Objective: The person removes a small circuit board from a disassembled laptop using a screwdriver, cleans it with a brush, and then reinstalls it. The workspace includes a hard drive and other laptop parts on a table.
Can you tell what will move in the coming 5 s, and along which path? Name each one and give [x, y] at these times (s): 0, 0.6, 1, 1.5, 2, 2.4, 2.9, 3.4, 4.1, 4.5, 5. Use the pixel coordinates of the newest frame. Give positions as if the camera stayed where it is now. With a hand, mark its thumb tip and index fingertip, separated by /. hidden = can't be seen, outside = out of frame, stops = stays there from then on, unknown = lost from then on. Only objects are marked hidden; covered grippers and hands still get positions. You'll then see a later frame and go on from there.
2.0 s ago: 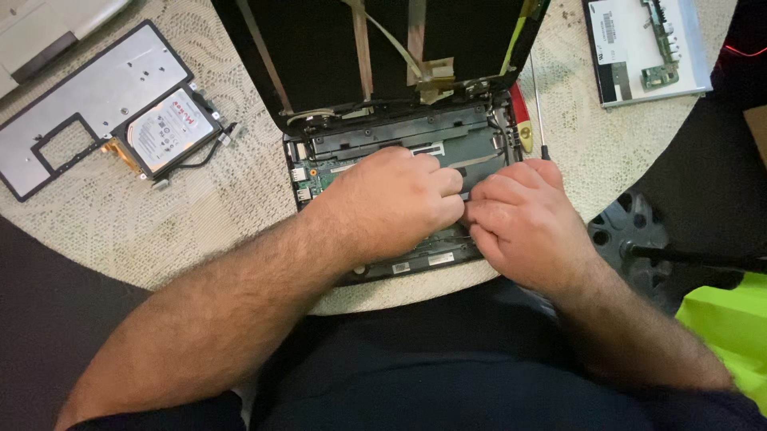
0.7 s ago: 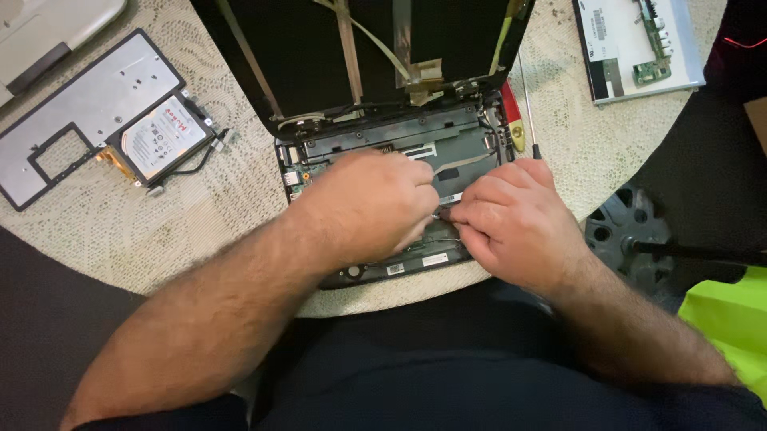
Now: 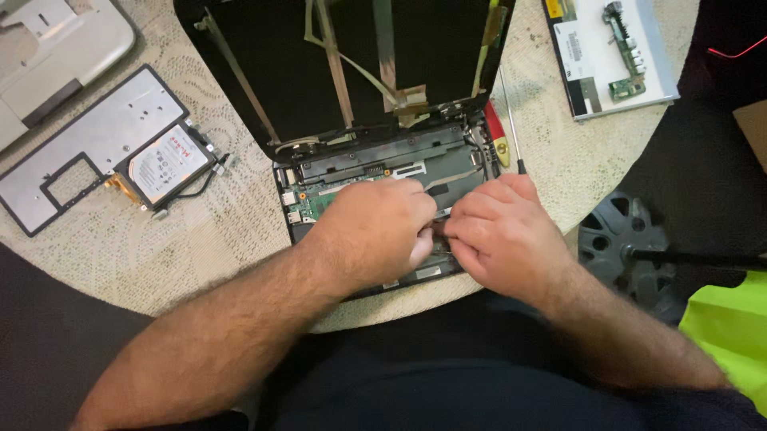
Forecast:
left hand: [430, 227]/[413, 228] [419, 232]/[404, 238] [416, 232]/[403, 242] [417, 233]/[404, 239] [418, 235]/[403, 239] [421, 231]/[405, 237] [423, 228]/[408, 230] [423, 229]/[409, 237] [426, 239]/[411, 231] [420, 235]/[410, 236] [418, 241]/[401, 234]
right hand: [448, 234]/[459, 237] [454, 234]/[456, 240] [453, 233]/[456, 239] [454, 232]/[457, 237] [453, 232]/[458, 238] [446, 230]/[444, 232] [447, 230]/[444, 229] [443, 233]/[444, 235] [440, 230]/[442, 232] [441, 231]/[442, 233] [434, 232]/[433, 234]

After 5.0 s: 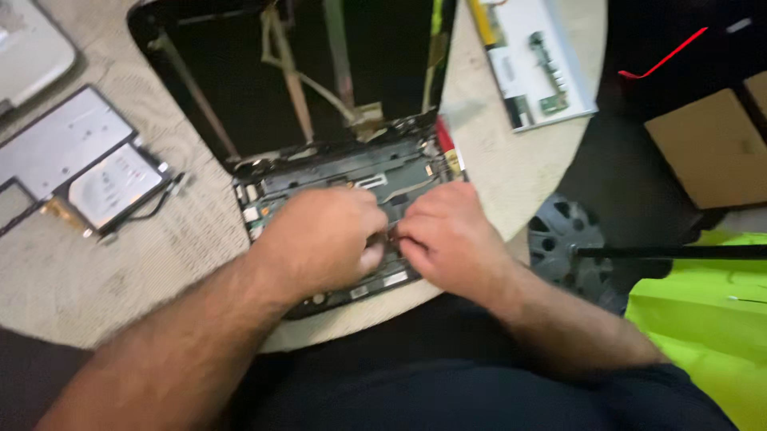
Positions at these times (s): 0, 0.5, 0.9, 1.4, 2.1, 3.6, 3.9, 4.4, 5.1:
thin black cable with white connector: hidden [384, 230] [394, 234] [402, 235] [401, 238] stops
left hand: [381, 246]/[365, 241] [351, 250]/[344, 252] [343, 271]/[337, 261] [350, 277]/[349, 268] [350, 271]/[342, 270] [332, 274]/[339, 291] [332, 272]/[338, 289] [344, 268]/[347, 278] [348, 263]/[353, 271]
right hand: [396, 237]/[396, 239] [391, 238]/[395, 238] [412, 236]/[402, 235] [410, 233]/[411, 240] [393, 240]/[395, 234] [392, 235]/[392, 232] stops

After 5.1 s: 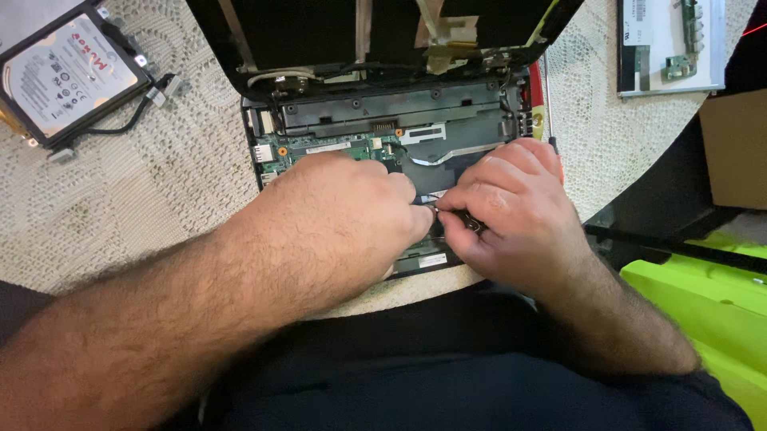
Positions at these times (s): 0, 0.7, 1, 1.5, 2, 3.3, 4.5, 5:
left hand: [379, 232]/[383, 242] [382, 246]/[381, 239] [384, 241]/[384, 244] [379, 236]/[385, 239] [380, 240]/[380, 244] [430, 253]/[419, 243] [428, 244]/[401, 249] [409, 246]/[401, 250]

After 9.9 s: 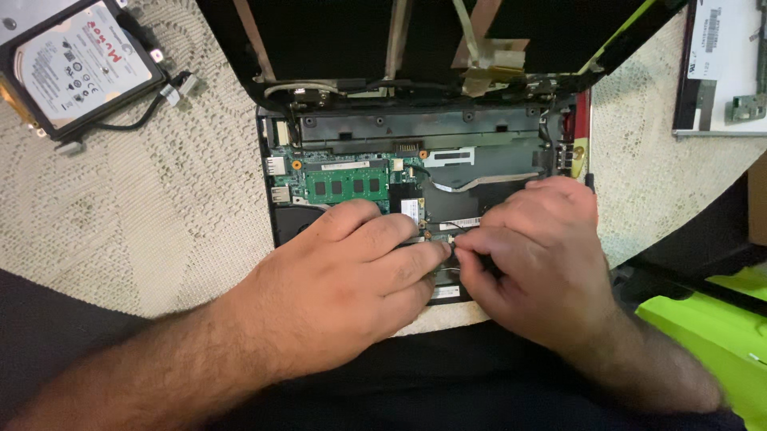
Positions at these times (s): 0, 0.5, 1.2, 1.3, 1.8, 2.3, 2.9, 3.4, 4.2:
thin black cable with white connector: [454, 241] [452, 240] [453, 239] [452, 239] [451, 239] [452, 239] [452, 239] [473, 240] [473, 240]
left hand: [420, 274]/[413, 292] [418, 281]/[412, 292] [419, 283]/[407, 295] [418, 281]/[408, 296] [410, 275]/[397, 299] [410, 287]/[390, 303] [408, 274]/[388, 302] [411, 277]/[392, 298] [418, 302]/[437, 276]
right hand: [457, 246]/[462, 252] [459, 244]/[458, 250] [454, 237]/[460, 246] [453, 239]/[460, 246] [452, 235]/[465, 249] [452, 240]/[457, 245] [452, 234]/[458, 247] [497, 219]/[498, 261] [570, 239]/[571, 221]

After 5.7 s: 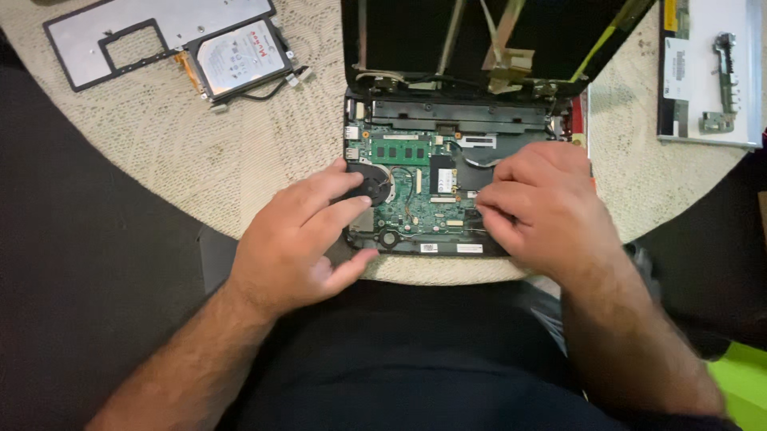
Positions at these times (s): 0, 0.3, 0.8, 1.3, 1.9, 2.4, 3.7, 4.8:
thin black cable with white connector: [475, 195] [471, 197] [474, 195] [494, 209] stops
left hand: [376, 251]/[365, 202] [379, 258]/[360, 219] [383, 256]/[347, 236] [386, 261]/[346, 241] [388, 259]/[390, 192] [386, 260]/[391, 193] [459, 244]/[461, 155] [407, 153]/[429, 159]
right hand: [482, 197]/[479, 205] [472, 201]/[477, 207] [480, 200]/[480, 207] [544, 233]/[546, 244] [588, 234]/[583, 243] [593, 197]/[592, 201] [594, 206]/[587, 204] [594, 204]/[584, 202]

